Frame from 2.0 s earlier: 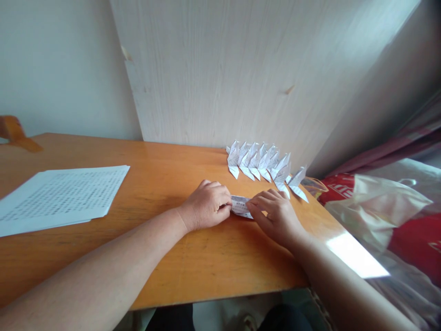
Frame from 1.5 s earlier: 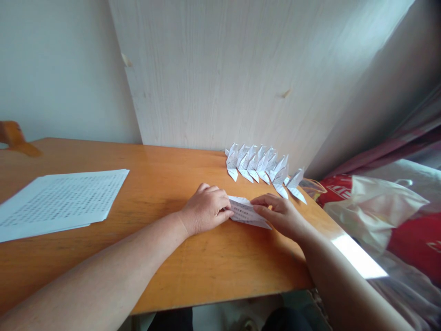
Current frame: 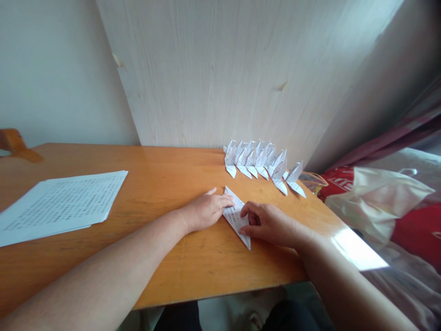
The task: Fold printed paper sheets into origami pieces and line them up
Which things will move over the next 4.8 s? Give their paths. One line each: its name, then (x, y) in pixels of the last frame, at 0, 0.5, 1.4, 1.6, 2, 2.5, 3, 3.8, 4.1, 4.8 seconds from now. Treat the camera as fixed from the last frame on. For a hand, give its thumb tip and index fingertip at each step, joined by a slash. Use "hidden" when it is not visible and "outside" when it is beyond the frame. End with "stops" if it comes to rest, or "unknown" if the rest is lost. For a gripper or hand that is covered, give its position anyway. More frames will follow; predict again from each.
partly folded printed paper: (236, 215) (236, 215) (234, 213) (234, 212) (234, 213) (236, 212) (237, 213) (238, 217) (240, 220) (240, 252)
left hand: (223, 207)/(238, 209) (235, 217)/(241, 211) (235, 220)/(241, 204) (229, 205)/(237, 201) (230, 208)/(241, 207) (235, 213)/(242, 210) (236, 215)/(240, 209) (236, 218)/(239, 208) (234, 217)/(238, 207) (256, 293)/(235, 244)
right hand: (242, 231)/(242, 220) (243, 231)/(250, 226) (236, 260)/(231, 218) unknown

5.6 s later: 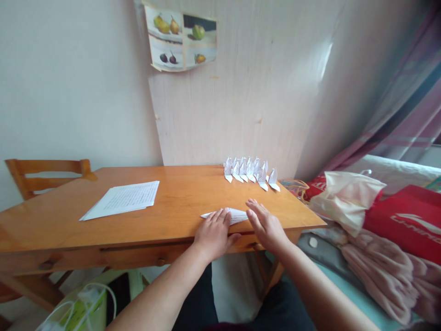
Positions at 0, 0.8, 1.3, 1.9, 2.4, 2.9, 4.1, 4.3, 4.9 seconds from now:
left hand: (240, 236)/(233, 214) (235, 232)/(235, 212) (235, 232)/(230, 212) (238, 236)/(224, 211) (224, 235)/(209, 213) (223, 214)/(227, 208) (230, 217)/(234, 212) stops
right hand: (248, 213)/(245, 203) (221, 225)/(227, 210) (230, 223)/(231, 211) (232, 226)/(231, 216) (230, 225)/(231, 214) (230, 224)/(231, 213) (239, 228)/(242, 216) (244, 229)/(247, 216) (246, 232)/(241, 218)

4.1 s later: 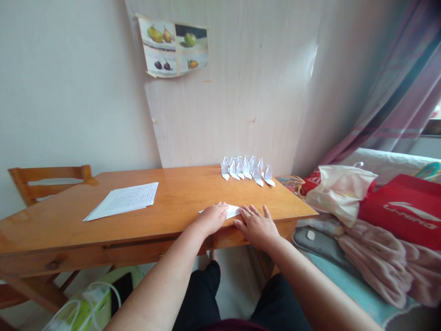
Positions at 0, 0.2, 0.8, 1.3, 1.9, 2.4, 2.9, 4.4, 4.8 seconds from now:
partly folded printed paper: (229, 211) (230, 211) (230, 211) (231, 211) (231, 211) (229, 211) (230, 211) (224, 211) (220, 212)
left hand: (227, 212)/(231, 207) (229, 214)/(231, 207) (228, 213)/(231, 207) (228, 214)/(231, 208) (228, 214)/(231, 209) (227, 214)/(229, 206) (227, 215)/(228, 205) (228, 219)/(224, 205) (216, 218)/(210, 206)
right hand: (235, 222)/(238, 210) (240, 222)/(243, 210) (241, 224)/(237, 212) (240, 224)/(238, 215) (243, 216)/(243, 206) (231, 218)/(230, 209) (231, 219)/(232, 209) (221, 215)/(219, 209) (223, 217)/(223, 208)

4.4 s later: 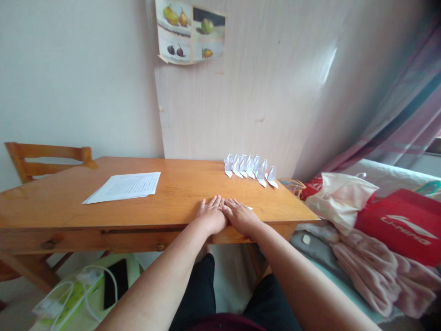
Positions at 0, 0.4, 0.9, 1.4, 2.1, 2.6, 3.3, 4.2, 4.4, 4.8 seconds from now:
left hand: (230, 215)/(226, 201) (218, 213)/(213, 200) (205, 212)/(200, 202) (223, 211)/(228, 204) stops
right hand: (223, 211)/(221, 205) (225, 213)/(225, 204) (225, 213)/(224, 204) (225, 213)/(224, 204) (237, 218)/(238, 206) (253, 213)/(255, 209) (229, 206)/(226, 204) (241, 207)/(243, 208) (247, 209)/(247, 208) (258, 211)/(258, 211)

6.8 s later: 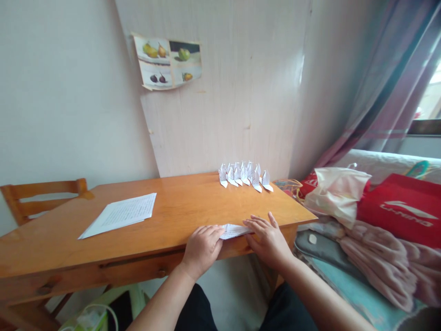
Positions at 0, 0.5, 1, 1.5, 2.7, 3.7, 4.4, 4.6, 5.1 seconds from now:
partly folded printed paper: (231, 231) (223, 221) (228, 238) (228, 245) (225, 250) (225, 251) (234, 251) (236, 254) (238, 262)
left hand: (221, 238)/(228, 232) (220, 223)/(226, 219) (221, 229)/(225, 232) (223, 231)/(224, 236) (220, 225)/(221, 231) (208, 220)/(208, 221) (233, 244)/(237, 246) (232, 244)/(236, 251) (235, 247)/(237, 255)
right hand: (249, 235)/(242, 224) (239, 223)/(232, 222) (234, 230)/(236, 239) (233, 235)/(235, 244) (226, 254)/(220, 256) (234, 239)/(236, 247) (240, 245)/(238, 249) (242, 245)/(241, 252) (242, 249)/(242, 257)

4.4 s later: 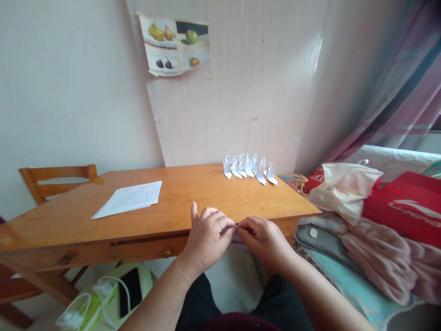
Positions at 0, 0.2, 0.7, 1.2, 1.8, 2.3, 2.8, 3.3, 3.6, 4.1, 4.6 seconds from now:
partly folded printed paper: (236, 236) (237, 239) (239, 247) (240, 246) (240, 245) (237, 238) (238, 220) (229, 198) (228, 199) (228, 202) (229, 205)
left hand: (235, 230)/(239, 233) (234, 230)/(237, 236) (237, 233)/(239, 240) (235, 234)/(235, 237) (234, 238)/(234, 239) (231, 229)/(227, 236) (226, 226)/(228, 220) (215, 200)/(219, 201) (211, 204)/(218, 203) (219, 199)/(222, 200) (224, 203)/(227, 206)
right hand: (242, 231)/(239, 235) (244, 232)/(242, 238) (244, 235)/(243, 243) (244, 235)/(246, 244) (246, 235)/(246, 241) (247, 245)/(242, 226) (249, 226)/(253, 227) (244, 199)/(239, 201) (244, 203)/(236, 196) (240, 203)/(234, 198) (237, 207)/(231, 204)

